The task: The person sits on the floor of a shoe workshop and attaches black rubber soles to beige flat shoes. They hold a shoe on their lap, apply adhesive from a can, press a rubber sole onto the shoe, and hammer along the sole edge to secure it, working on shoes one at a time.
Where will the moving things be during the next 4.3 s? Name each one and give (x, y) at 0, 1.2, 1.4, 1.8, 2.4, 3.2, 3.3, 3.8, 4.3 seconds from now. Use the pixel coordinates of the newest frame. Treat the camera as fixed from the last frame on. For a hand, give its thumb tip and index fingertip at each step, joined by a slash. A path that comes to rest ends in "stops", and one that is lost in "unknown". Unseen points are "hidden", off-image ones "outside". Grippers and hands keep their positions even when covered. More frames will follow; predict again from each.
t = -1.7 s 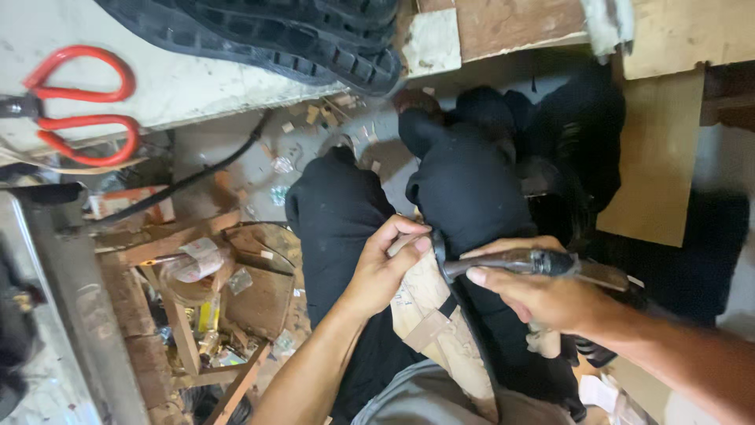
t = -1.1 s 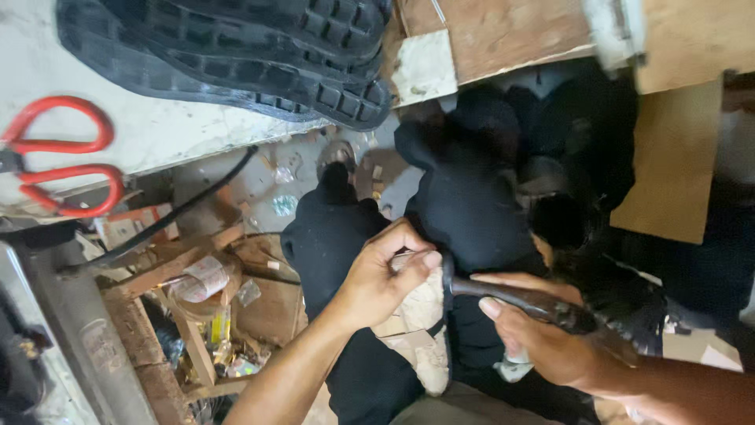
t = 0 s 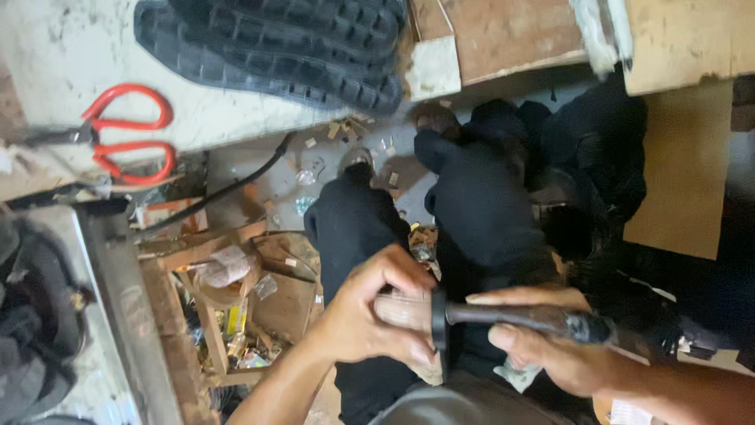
beige flat shoe with black sole: (413, 325) outside (408, 324) (436, 287) (438, 297) (450, 290) (435, 275) (414, 241) (419, 238)
cobbler's hammer with white-wrapped handle: (549, 331) outside outside (582, 375) (572, 366) (522, 358) (509, 366) outside outside
left hand: (431, 352)/(415, 294) (380, 422)/(392, 400) (381, 331)/(421, 322) (430, 302)/(445, 282) (439, 330)/(449, 310) (378, 331)/(369, 261) (377, 337)/(360, 268) (356, 267)/(353, 237) (358, 257)/(355, 230)
right hand: (499, 335)/(475, 302) outside/(473, 424) outside/(447, 417) (529, 366)/(519, 335) (510, 358)/(498, 339) (508, 373)/(503, 331) (502, 373)/(488, 322) outside/(566, 372) (514, 423)/(496, 368)

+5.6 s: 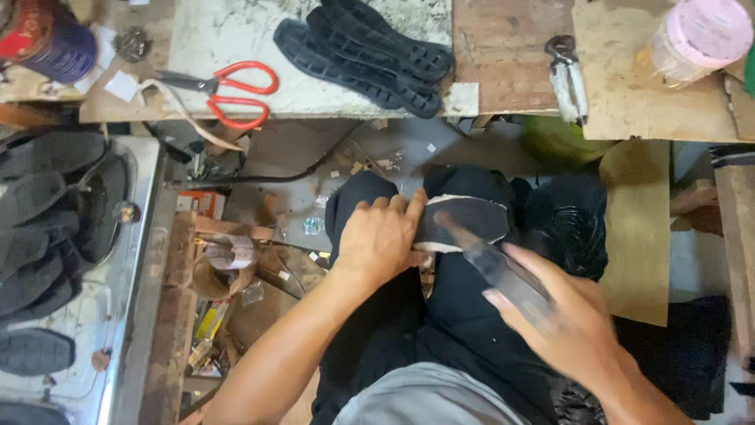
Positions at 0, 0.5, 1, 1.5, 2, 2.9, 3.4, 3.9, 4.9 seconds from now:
beige flat shoe with black sole: (436, 224) (439, 227) (437, 228) (438, 232) (437, 231) (437, 226) (412, 213) (426, 227) (405, 219)
cobbler's hammer with white-wrapped handle: (510, 281) (643, 343) (570, 287) (540, 248) (586, 336) (496, 273) (488, 213) (616, 306) (487, 233)
left hand: (420, 262)/(418, 193) (419, 262)/(414, 199) (418, 266)/(413, 200) (420, 266)/(409, 216) (418, 265)/(405, 219) (421, 260)/(407, 208) (380, 224)/(358, 175) (390, 260)/(372, 215) (379, 232)/(371, 202)
right hand: (501, 307)/(510, 270) (548, 340)/(550, 311) (546, 303)/(559, 296) (520, 287)/(527, 262) (486, 310)/(490, 287) (484, 295)/(493, 279) (468, 247)/(475, 238) (511, 306)/(526, 276) (476, 271)/(486, 246)

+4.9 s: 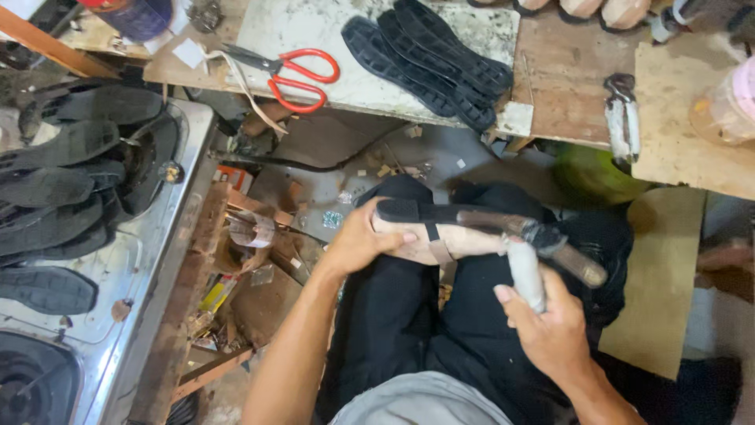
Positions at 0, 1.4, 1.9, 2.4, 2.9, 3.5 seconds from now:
beige flat shoe with black sole: (439, 231) (476, 242) (422, 248) (393, 239) (426, 227) (462, 276)
cobbler's hammer with white-wrapped handle: (525, 260) (569, 311) (603, 156) (587, 121) stops
left hand: (412, 240)/(407, 209) (446, 278)/(470, 209) (415, 261)/(438, 232) (357, 212)/(417, 224) (389, 194)/(446, 209) (431, 242)/(451, 197)
right hand: (503, 295)/(515, 272) (538, 334)/(552, 321) (584, 204)/(608, 168) (553, 182)/(569, 148) (486, 279)/(493, 247) (457, 325)/(490, 307)

